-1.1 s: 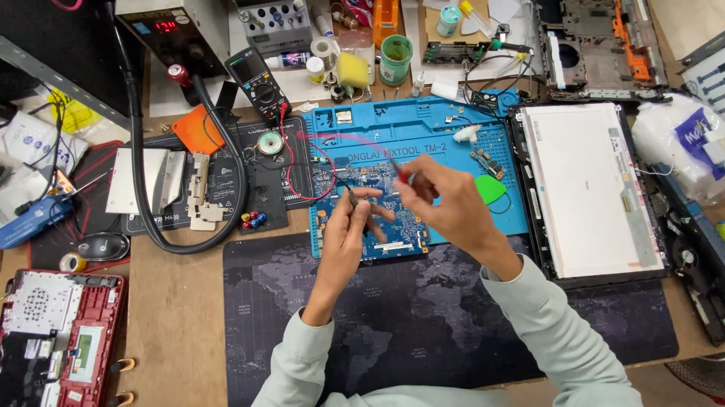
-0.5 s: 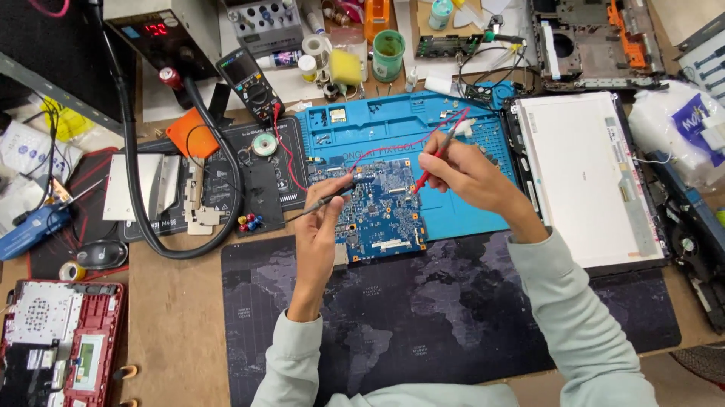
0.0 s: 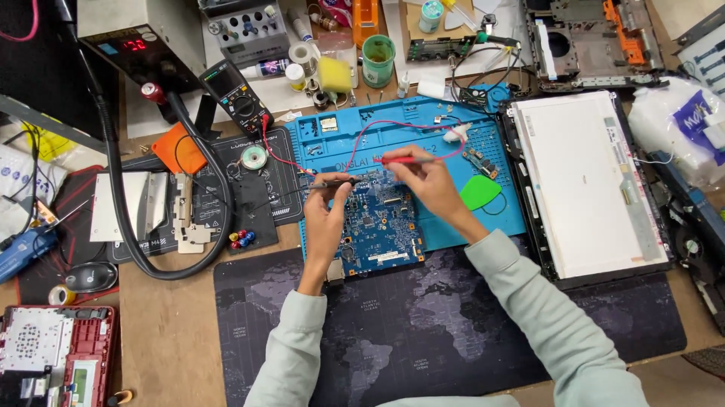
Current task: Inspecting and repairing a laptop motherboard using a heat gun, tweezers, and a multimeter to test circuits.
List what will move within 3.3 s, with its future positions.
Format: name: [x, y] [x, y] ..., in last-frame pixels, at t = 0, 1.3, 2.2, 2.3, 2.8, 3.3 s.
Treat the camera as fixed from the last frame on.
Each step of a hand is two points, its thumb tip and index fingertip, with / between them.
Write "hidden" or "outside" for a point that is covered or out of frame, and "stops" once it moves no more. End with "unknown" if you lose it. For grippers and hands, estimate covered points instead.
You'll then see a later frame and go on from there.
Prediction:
red multimeter probe: [406, 161] [401, 176] [400, 176] [401, 175] [398, 173] [409, 170]
black multimeter probe: [333, 183] [334, 166] [332, 164] [332, 164] [334, 163] [345, 167]
left hand: [343, 184]/[350, 178] [350, 170]/[352, 168] [345, 166]/[347, 166] [345, 165]/[346, 165] [348, 167]/[350, 165] [358, 169]/[360, 169]
right hand: [389, 166]/[383, 156] [385, 179]/[384, 176] [383, 178]/[381, 175] [383, 178]/[381, 175] [383, 176]/[381, 173] [396, 170]/[395, 170]

